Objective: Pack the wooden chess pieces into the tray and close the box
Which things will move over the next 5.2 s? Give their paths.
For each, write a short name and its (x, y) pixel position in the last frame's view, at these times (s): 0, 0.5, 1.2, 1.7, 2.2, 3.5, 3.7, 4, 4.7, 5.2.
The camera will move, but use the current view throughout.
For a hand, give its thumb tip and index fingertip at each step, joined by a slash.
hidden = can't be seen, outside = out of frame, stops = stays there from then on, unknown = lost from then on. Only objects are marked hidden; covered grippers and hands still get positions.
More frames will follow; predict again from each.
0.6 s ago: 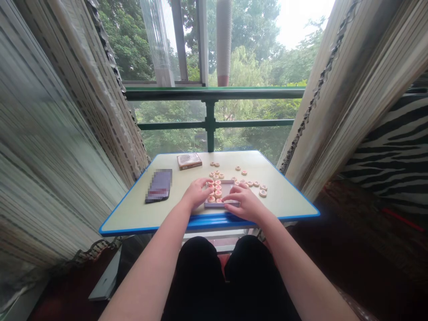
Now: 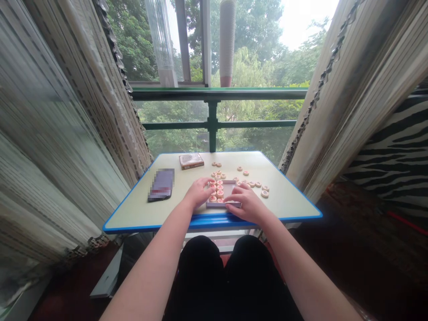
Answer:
round wooden chess piece, red character: hidden hidden hidden (244, 176) (236, 178) (222, 198) stops
left hand: (214, 188)/(215, 182) (213, 188)/(214, 180) (213, 185)/(211, 179) (213, 182)/(212, 175) (211, 163)/(212, 163) (214, 167)/(216, 170) stops
right hand: (226, 205)/(223, 204) (228, 203)/(225, 202) (248, 172)/(245, 172) (245, 175)/(243, 175) (237, 176)/(237, 176) (223, 200)/(223, 196) stops

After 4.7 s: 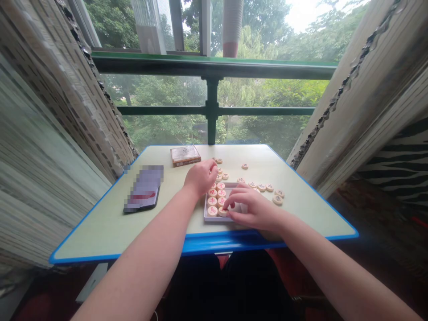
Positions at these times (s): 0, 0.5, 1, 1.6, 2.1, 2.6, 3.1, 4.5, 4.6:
round wooden chess piece, black character: (245, 166) (245, 166) (245, 166) (245, 166) (245, 166) (245, 166) (245, 166) (244, 172) (239, 181)
left hand: (215, 167)/(216, 170) (214, 168)/(216, 171) (214, 168)/(215, 171) (214, 168)/(214, 172) (214, 169)/(215, 174) (214, 176)/(217, 179) stops
right hand: (228, 213)/(226, 213) (225, 215)/(226, 214) (225, 215)/(224, 214) (228, 212)/(226, 212) (230, 212)/(225, 212) (235, 205)/(229, 208) (256, 179)/(252, 177) (245, 175)/(241, 172) (241, 183)/(237, 180)

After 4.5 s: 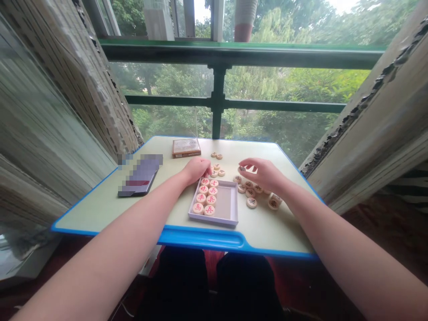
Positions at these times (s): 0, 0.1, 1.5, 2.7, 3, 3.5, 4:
round wooden chess piece, black character: (241, 169) (234, 177) (234, 182) (234, 185) stops
right hand: (241, 171)/(239, 168) (235, 180)/(232, 177) (236, 188)/(233, 188) (260, 169)/(254, 171) (260, 180)/(255, 181) (248, 177)/(245, 175) (271, 198)/(266, 188)

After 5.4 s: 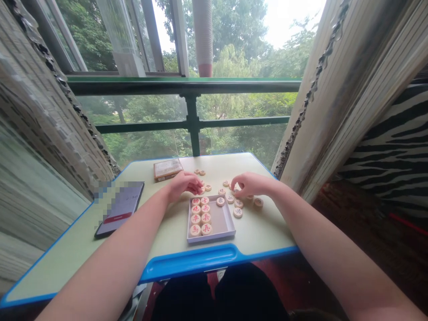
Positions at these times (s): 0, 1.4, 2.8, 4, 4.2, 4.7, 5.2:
round wooden chess piece, black character: (235, 192) (220, 209) stops
left hand: (197, 184)/(202, 186) (200, 189)/(205, 191) (191, 175)/(197, 172) (205, 176)/(205, 173) (206, 176)/(207, 177) (207, 177)/(207, 182) (214, 179)/(215, 177)
right hand: (237, 196)/(232, 191) (226, 215)/(216, 213) (227, 182)/(224, 183) (223, 184)/(219, 184) (223, 184)/(219, 185) (223, 183)/(219, 183) (223, 178)/(217, 176)

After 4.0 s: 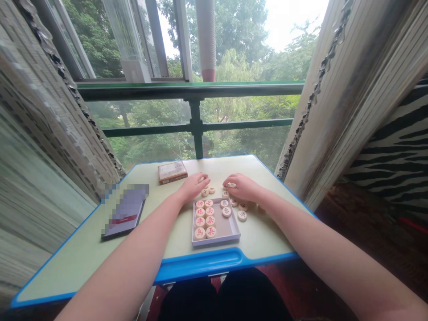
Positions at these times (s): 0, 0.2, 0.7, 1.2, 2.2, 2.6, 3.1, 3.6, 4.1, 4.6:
round wooden chess piece, black character: hidden hidden hidden (214, 182) (218, 182) (220, 179) (221, 180) (221, 183) (221, 179) (223, 186)
left hand: (209, 179)/(209, 176) (210, 179)/(211, 180) (211, 180)/(211, 185) (218, 182)/(219, 180) (221, 187)/(220, 171) (221, 181)/(222, 175) (220, 180)/(223, 177) (222, 183)/(222, 173) (222, 184)/(221, 178) (222, 188)/(222, 183)
right hand: (227, 187)/(223, 187) (227, 188)/(223, 188) (227, 186)/(223, 186) (227, 181)/(221, 180) (221, 180)/(224, 187) (220, 183)/(223, 188) (219, 186)/(220, 192) (222, 180)/(224, 187) (223, 180)/(222, 180) (224, 186)/(225, 186)

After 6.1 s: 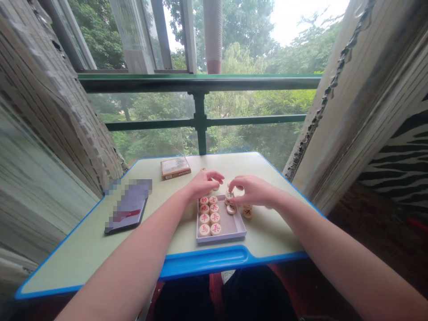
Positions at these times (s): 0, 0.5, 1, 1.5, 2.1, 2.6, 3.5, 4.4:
left hand: (219, 185)/(226, 180) (215, 183)/(224, 178) (215, 184)/(223, 180) (214, 185)/(223, 181) (212, 183)/(221, 181) (202, 173)/(209, 176) (208, 175)/(209, 173) (207, 180)/(211, 178)
right hand: (232, 200)/(230, 193) (231, 201)/(229, 195) (231, 201)/(229, 197) (231, 199)/(228, 196) (232, 202)/(229, 198) (232, 201)/(229, 196) (237, 185)/(231, 184) (233, 187)/(230, 184)

